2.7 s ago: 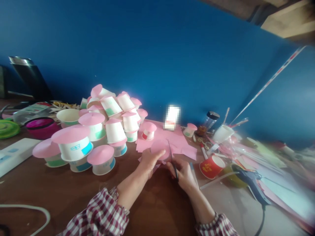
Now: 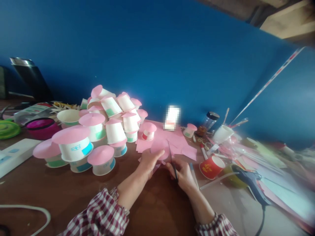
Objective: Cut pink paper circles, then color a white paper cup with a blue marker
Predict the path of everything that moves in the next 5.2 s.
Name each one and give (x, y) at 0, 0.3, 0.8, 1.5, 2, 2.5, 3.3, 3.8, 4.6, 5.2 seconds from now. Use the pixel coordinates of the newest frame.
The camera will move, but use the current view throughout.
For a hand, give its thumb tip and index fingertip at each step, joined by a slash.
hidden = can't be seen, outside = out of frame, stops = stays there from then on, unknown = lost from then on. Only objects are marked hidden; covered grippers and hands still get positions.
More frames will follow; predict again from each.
black-handled scissors: (173, 161) (173, 161) (173, 161) (173, 161) (173, 161) (173, 161) (173, 161) (172, 161) (178, 158) (179, 159)
pink paper circle: (160, 149) (160, 149) (160, 148) (160, 148) (160, 148) (159, 148) (159, 148) (159, 148) (158, 147) (142, 160)
left hand: (165, 149)/(163, 150) (165, 149)/(163, 149) (165, 149)/(162, 149) (165, 150)/(162, 150) (165, 149)/(162, 150) (164, 149)/(161, 149) (164, 148)/(162, 149) (164, 149)/(161, 148) (161, 147)/(159, 148) (147, 161)/(143, 155)
right hand: (166, 165)/(168, 168) (166, 165)/(168, 168) (166, 165)/(168, 169) (166, 165)/(167, 167) (167, 164)/(167, 167) (167, 164)/(168, 169) (167, 165)/(169, 170) (167, 165)/(167, 168) (173, 158)/(176, 155) (175, 158)/(178, 155)

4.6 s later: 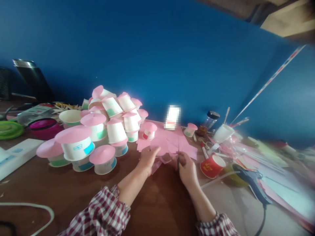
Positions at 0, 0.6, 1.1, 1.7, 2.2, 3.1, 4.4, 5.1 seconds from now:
pink paper circle: (158, 146) (142, 157) (133, 171) (143, 179) stops
left hand: (162, 146)/(160, 147) (148, 160)/(144, 154) (126, 176)/(131, 158) (136, 170)/(137, 168) (149, 159)/(144, 159) (147, 162)/(146, 157) (155, 162)/(146, 154) (153, 164)/(146, 156)

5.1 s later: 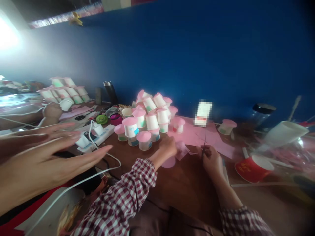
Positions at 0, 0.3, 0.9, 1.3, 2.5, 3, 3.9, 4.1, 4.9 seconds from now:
black-handled scissors: (204, 147) (204, 147) (203, 148) (203, 147) (202, 147) (202, 147) (209, 145) (209, 144) (211, 144)
squarish pink paper piece: (181, 150) (180, 148) (180, 147) (184, 149) (183, 144) (184, 139) (190, 135) (192, 135) (196, 147)
left hand: (179, 150)/(173, 143) (179, 147)/(174, 137) (177, 147)/(175, 137) (182, 149)/(179, 140) (183, 146)/(180, 136) (181, 141)/(178, 133) (189, 135)/(186, 132) (189, 136)/(186, 133) (195, 144)/(194, 144)
right hand: (198, 147)/(201, 147) (198, 147)/(201, 147) (199, 147)/(201, 146) (200, 147)/(201, 146) (200, 150)/(200, 146) (200, 150)/(200, 146) (205, 142)/(202, 143) (202, 142)/(203, 140) (201, 145)/(206, 146)

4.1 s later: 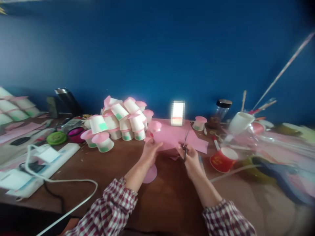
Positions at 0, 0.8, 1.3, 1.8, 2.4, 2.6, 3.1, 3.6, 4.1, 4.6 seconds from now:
black-handled scissors: (185, 146) (187, 146) (189, 145) (190, 145) (190, 146) (190, 146) (189, 146) (188, 146) (184, 147) (174, 153)
squarish pink paper piece: (167, 140) (173, 152) (174, 150) (174, 151) (174, 153) (174, 153) (174, 153) (173, 152) (171, 151) (161, 143)
red-printed paper cup with pink lid: (155, 128) (155, 128) (154, 129) (155, 128) (134, 140) (123, 141) (119, 143) stops
left hand: (165, 141)/(163, 138) (172, 149)/(171, 148) (164, 144)/(162, 135) (163, 140)/(161, 133) (143, 157)/(141, 146) (134, 155)/(131, 145) (133, 158)/(129, 148) (167, 140)/(169, 142) (173, 151)/(174, 149) (160, 141)/(162, 142)
right hand: (178, 146)/(180, 142) (178, 149)/(182, 148) (181, 148)/(183, 146) (181, 148)/(184, 147) (181, 149)/(183, 147) (180, 150)/(184, 148) (180, 150)/(184, 148) (180, 149)/(182, 148) (175, 149)/(177, 144) (168, 158)/(169, 154)

